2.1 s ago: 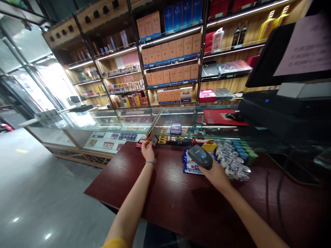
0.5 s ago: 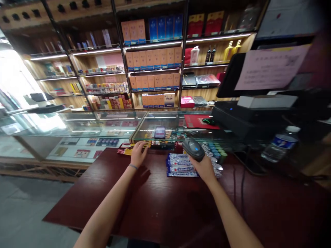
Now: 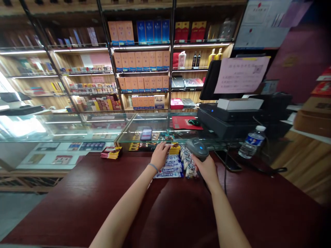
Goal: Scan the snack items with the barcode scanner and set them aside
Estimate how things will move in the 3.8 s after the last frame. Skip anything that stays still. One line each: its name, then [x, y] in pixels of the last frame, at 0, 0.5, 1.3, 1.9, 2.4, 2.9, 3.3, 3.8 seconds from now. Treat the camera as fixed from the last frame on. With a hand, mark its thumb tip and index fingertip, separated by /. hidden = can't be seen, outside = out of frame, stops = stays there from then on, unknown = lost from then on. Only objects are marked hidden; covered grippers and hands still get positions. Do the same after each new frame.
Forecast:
black handheld barcode scanner: [197, 149] [197, 150] [181, 157] [168, 166] [169, 156] [164, 155] [166, 158] [166, 157]
red and yellow snack packet: [173, 145] [174, 147] [140, 149] [137, 150] [127, 143] [107, 147] [113, 150] [113, 148]
left hand: [167, 152]/[172, 146] [173, 153]/[179, 148] [138, 151]/[136, 153] [135, 153]/[133, 153] [124, 147]/[122, 148] [102, 152]/[105, 150] [110, 155]/[114, 153] [115, 157]/[116, 151]
right hand: [191, 155]/[194, 157] [192, 156]/[193, 157] [175, 165]/[177, 158] [168, 174]/[167, 163] [166, 164]/[169, 154] [159, 162]/[163, 154] [160, 166]/[165, 155] [161, 164]/[165, 157]

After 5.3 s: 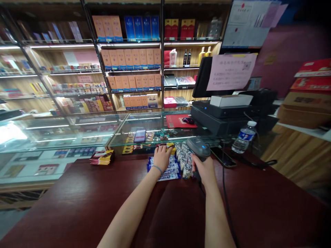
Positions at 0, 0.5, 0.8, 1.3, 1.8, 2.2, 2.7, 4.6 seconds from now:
black handheld barcode scanner: [199, 148] [197, 148] [190, 149] [156, 163] [152, 167] [155, 164] [160, 161] [185, 150]
red and yellow snack packet: [169, 146] [162, 146] [142, 146] [123, 155] [123, 154] [122, 155] [100, 151] [101, 153]
left hand: [169, 154]/[172, 148] [162, 151]/[166, 147] [140, 150]/[137, 149] [124, 158]/[120, 160] [123, 158]/[120, 159] [121, 159]/[118, 160] [98, 157]/[100, 154] [139, 155]/[141, 148]
right hand: [190, 154]/[194, 161] [189, 153]/[192, 161] [182, 154]/[186, 163] [154, 171]/[156, 162] [152, 177]/[152, 165] [153, 174]/[155, 165] [156, 169]/[159, 160] [179, 155]/[182, 158]

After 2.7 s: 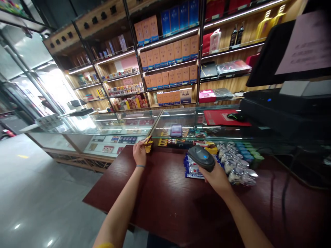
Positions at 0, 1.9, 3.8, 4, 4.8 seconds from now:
black handheld barcode scanner: [202, 158] [237, 150] [210, 156] [198, 160] [194, 163]
red and yellow snack packet: hidden [206, 144] [163, 147] [159, 148] [158, 148]
left hand: [144, 145]/[145, 143] [178, 149]/[179, 142] [162, 150]/[160, 150] [159, 150]/[157, 151] [158, 151]/[156, 152]
right hand: [198, 165]/[200, 156] [228, 155]/[232, 159] [205, 162]/[207, 156] [196, 168]/[197, 159] [192, 170]/[193, 164]

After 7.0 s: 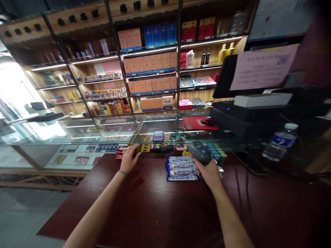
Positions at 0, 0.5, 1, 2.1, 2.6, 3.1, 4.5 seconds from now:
black handheld barcode scanner: [199, 152] [224, 151] [225, 151] [208, 152] [173, 166] [170, 169] [180, 163]
red and yellow snack packet: hidden [187, 148] [187, 148] [151, 149] [140, 154] [140, 154] [128, 148]
left hand: [140, 153]/[140, 145] [177, 156]/[179, 149] [188, 155]/[191, 149] [149, 152]/[147, 152] [139, 157]/[137, 157] [138, 158]/[136, 157] [130, 154]/[132, 149]
right hand: [194, 158]/[196, 158] [214, 155]/[218, 161] [216, 155]/[219, 163] [200, 157]/[205, 162] [172, 174]/[173, 165] [171, 178]/[170, 168] [177, 169]/[179, 162]

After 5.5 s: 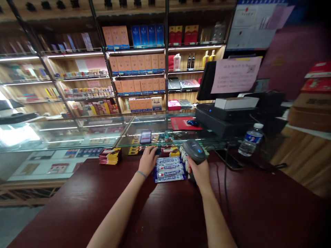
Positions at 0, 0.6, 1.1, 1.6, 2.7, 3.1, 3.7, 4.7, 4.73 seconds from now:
black handheld barcode scanner: hidden [203, 151] [201, 151] hidden [160, 169] [165, 165] [174, 159] [194, 152] [195, 152]
red and yellow snack packet: [170, 149] [173, 150] [165, 149] [131, 157] [124, 156] [123, 156] [110, 151] stops
left hand: [158, 156]/[158, 148] [174, 156]/[176, 151] [163, 153]/[167, 149] [130, 159]/[128, 157] [124, 160]/[121, 159] [122, 159]/[120, 160] [108, 157]/[112, 151] [158, 155]/[160, 150] [160, 155]/[163, 150]

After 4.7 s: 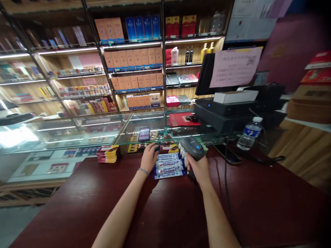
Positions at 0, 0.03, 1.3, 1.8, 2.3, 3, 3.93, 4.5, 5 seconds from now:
black handheld barcode scanner: [193, 148] [194, 148] [197, 147] [182, 151] [175, 155] [166, 160] [170, 159] [175, 155] hidden
red and yellow snack packet: [169, 147] [169, 147] [162, 146] [128, 153] [122, 155] [110, 147] stops
left hand: [157, 152]/[159, 147] [159, 152]/[161, 147] [159, 149]/[162, 146] [129, 156]/[125, 155] [122, 157]/[120, 156] [109, 151]/[109, 150] [112, 156]/[114, 148] [115, 155]/[115, 146] [151, 153]/[153, 146]

